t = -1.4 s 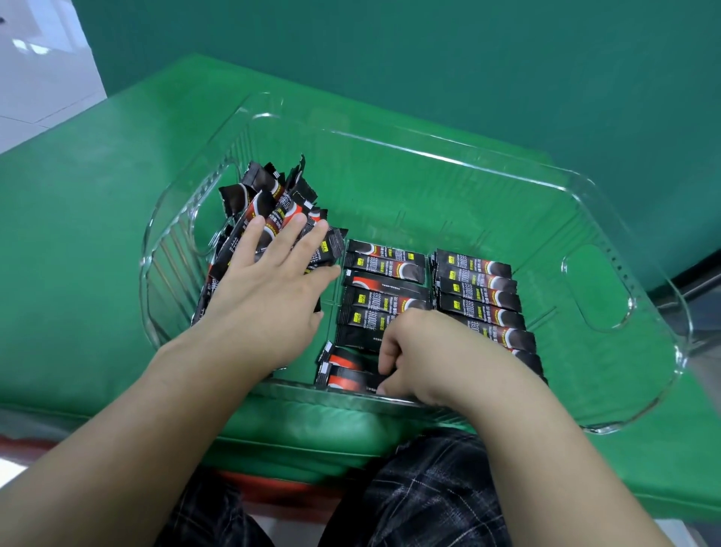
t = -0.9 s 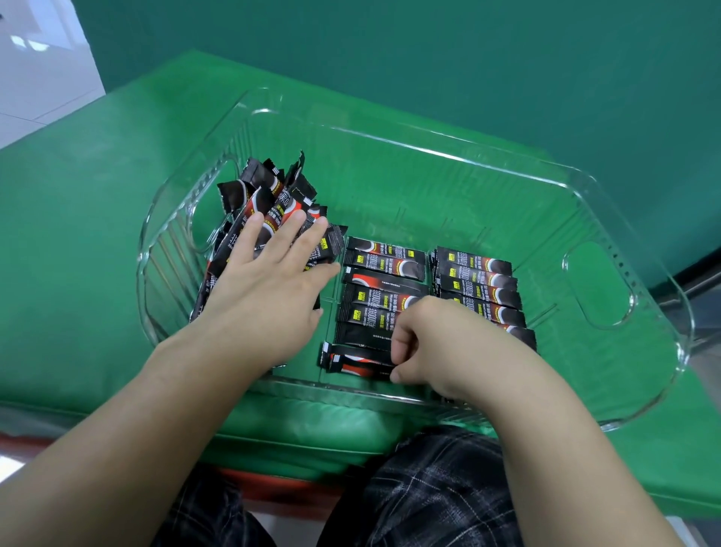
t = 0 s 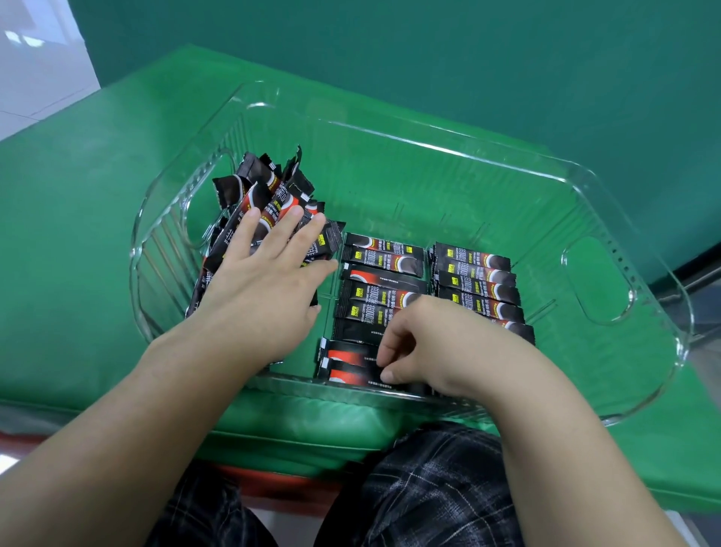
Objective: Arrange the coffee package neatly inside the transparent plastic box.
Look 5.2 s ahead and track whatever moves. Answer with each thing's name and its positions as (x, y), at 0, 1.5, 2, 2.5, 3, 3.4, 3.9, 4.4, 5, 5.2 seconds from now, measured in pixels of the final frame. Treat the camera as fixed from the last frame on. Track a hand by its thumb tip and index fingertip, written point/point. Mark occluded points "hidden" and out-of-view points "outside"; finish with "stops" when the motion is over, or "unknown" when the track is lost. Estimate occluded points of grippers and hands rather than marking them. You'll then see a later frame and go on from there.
black coffee stick with plain back: (364, 333) (364, 333) (364, 333) (379, 334) stops
right hand: (374, 374)/(376, 368) (395, 363)/(390, 349) (392, 358)/(396, 354) (393, 349)/(392, 346) (414, 288)/(402, 282) (390, 284)/(400, 269) (394, 296)/(397, 287) (401, 308)/(403, 298) (384, 324)/(389, 310) (385, 340)/(389, 324)

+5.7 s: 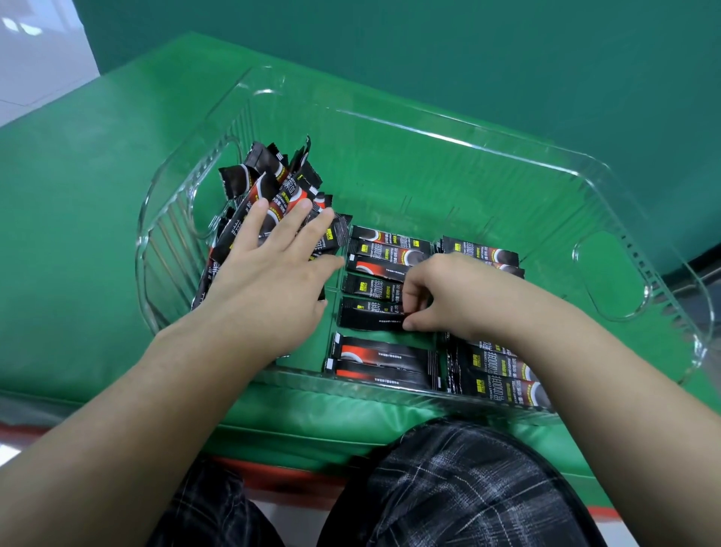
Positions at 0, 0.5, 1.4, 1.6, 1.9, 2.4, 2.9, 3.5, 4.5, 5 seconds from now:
right hand: (396, 327)/(404, 317) (395, 316)/(406, 310) (388, 334)/(383, 318) (384, 339)/(383, 320) (379, 334)/(379, 317) (382, 357)/(382, 341) (368, 378)/(377, 357) (337, 359)/(315, 343) (377, 359)/(377, 347) (394, 379)/(395, 369)

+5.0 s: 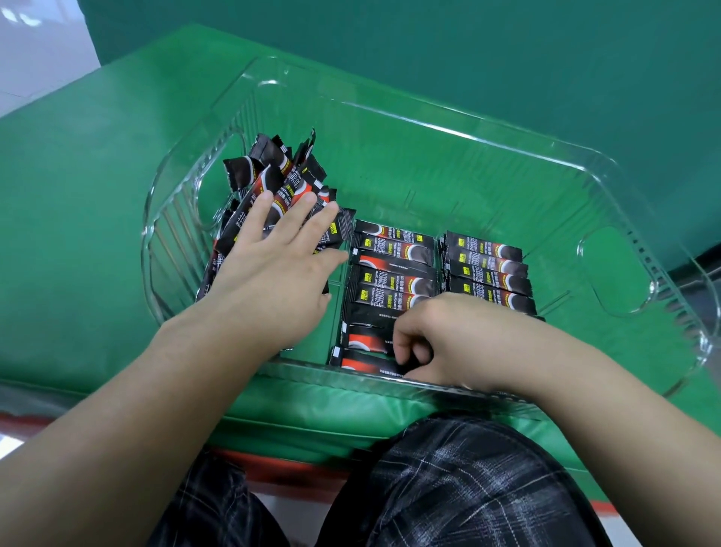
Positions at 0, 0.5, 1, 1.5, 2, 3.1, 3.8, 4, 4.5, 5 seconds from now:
black coffee stick with cup picture: hidden (327, 232) (330, 222) (357, 228) (368, 221) (392, 226) (389, 246) stops
left hand: (341, 281)/(355, 234) (341, 281)/(353, 233) (339, 276)/(346, 238) (342, 279)/(356, 226) (342, 279)/(352, 217) (325, 277)/(336, 238) (330, 279)/(337, 238) stops
right hand: (398, 373)/(398, 363) (393, 359)/(399, 346) (319, 223)/(335, 212) (368, 227)/(369, 230) (372, 237)/(380, 228) (424, 230)/(404, 218) (385, 258)/(401, 225) (390, 258)/(397, 241) (399, 246)/(394, 237) (397, 254)/(395, 236)

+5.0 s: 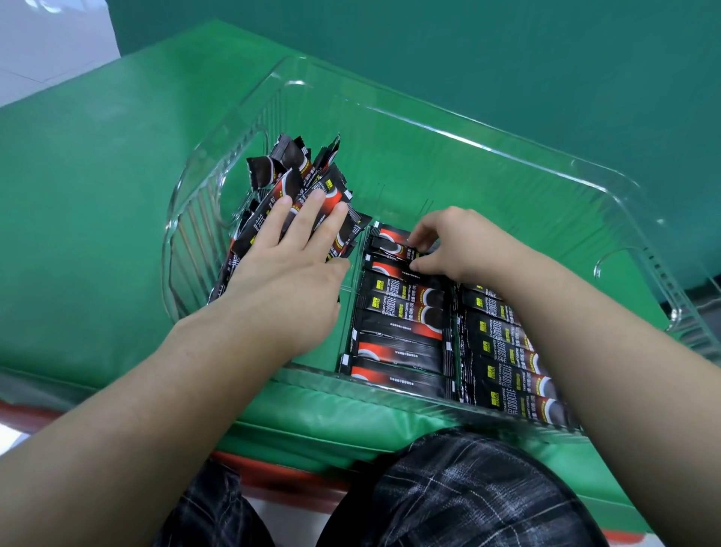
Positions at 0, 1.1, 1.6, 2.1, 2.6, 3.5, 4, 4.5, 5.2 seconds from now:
black coffee stick with cup picture: (403, 252) (406, 253) (405, 253) (424, 241) stops
left hand: (345, 284)/(353, 243) (347, 284)/(352, 246) (348, 285)/(354, 244) (347, 291)/(357, 250) (308, 325)/(326, 278) (313, 324)/(330, 280) (348, 295)/(345, 259) (339, 305)/(341, 271) (314, 339)/(317, 298)
right hand: (410, 263)/(408, 245) (436, 274)/(433, 258) (427, 262)/(428, 252) (443, 263)/(435, 246) (436, 281)/(438, 266) (438, 271)/(430, 259) (372, 231)/(361, 216) (315, 208)/(327, 236) (325, 214)/(344, 226)

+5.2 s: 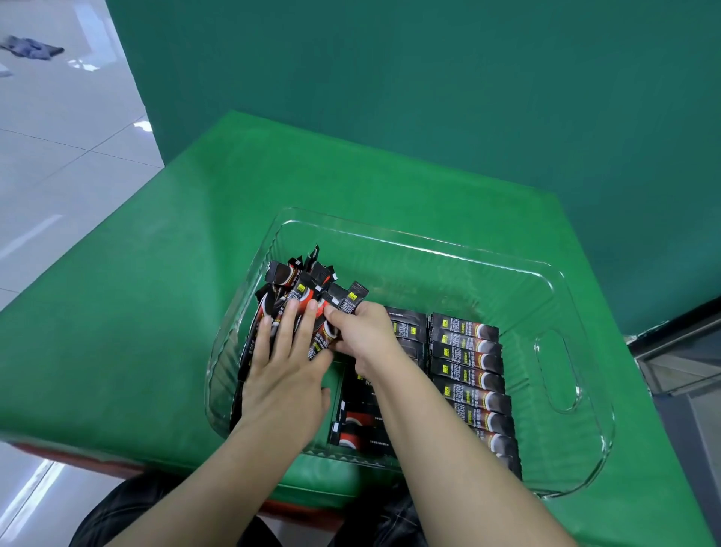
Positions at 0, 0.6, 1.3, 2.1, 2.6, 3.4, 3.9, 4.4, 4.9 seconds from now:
bunch of black coffee sticks: (337, 317) (340, 304) (434, 298) (395, 315) (407, 301) (389, 327) (394, 330) (395, 320) (386, 330)
left hand: (315, 406)/(315, 374) (317, 396)/(314, 362) (339, 376)/(335, 322) stops
right hand: (319, 307)/(334, 315) (317, 302)/(319, 302) (418, 293)/(422, 316) (373, 338)/(394, 318) (398, 307)/(413, 315) (374, 349)/(398, 338) (389, 344)/(392, 327) (377, 328)/(389, 336) (362, 352)/(373, 318)

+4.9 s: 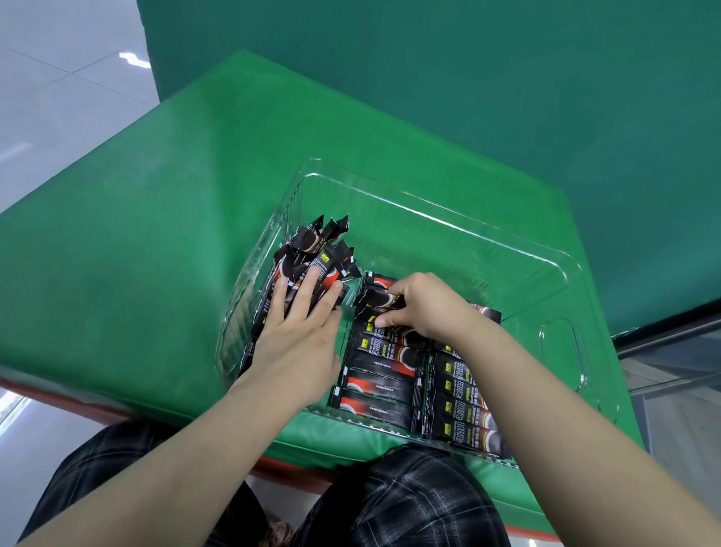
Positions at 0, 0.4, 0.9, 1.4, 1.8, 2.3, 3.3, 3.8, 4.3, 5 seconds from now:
bunch of black coffee sticks: (394, 302) (398, 315) (407, 313) (413, 310) (426, 311) (417, 322) (417, 314) (398, 350) (388, 329) (384, 350)
right hand: (370, 321)/(382, 289) (385, 333)/(395, 314) (389, 321)/(407, 329) (395, 310)/(418, 330) (408, 300)/(414, 323) (401, 343)/(415, 327) (394, 291)/(396, 301) (378, 352)/(375, 357) (378, 336)/(389, 341) (378, 364)/(393, 335)

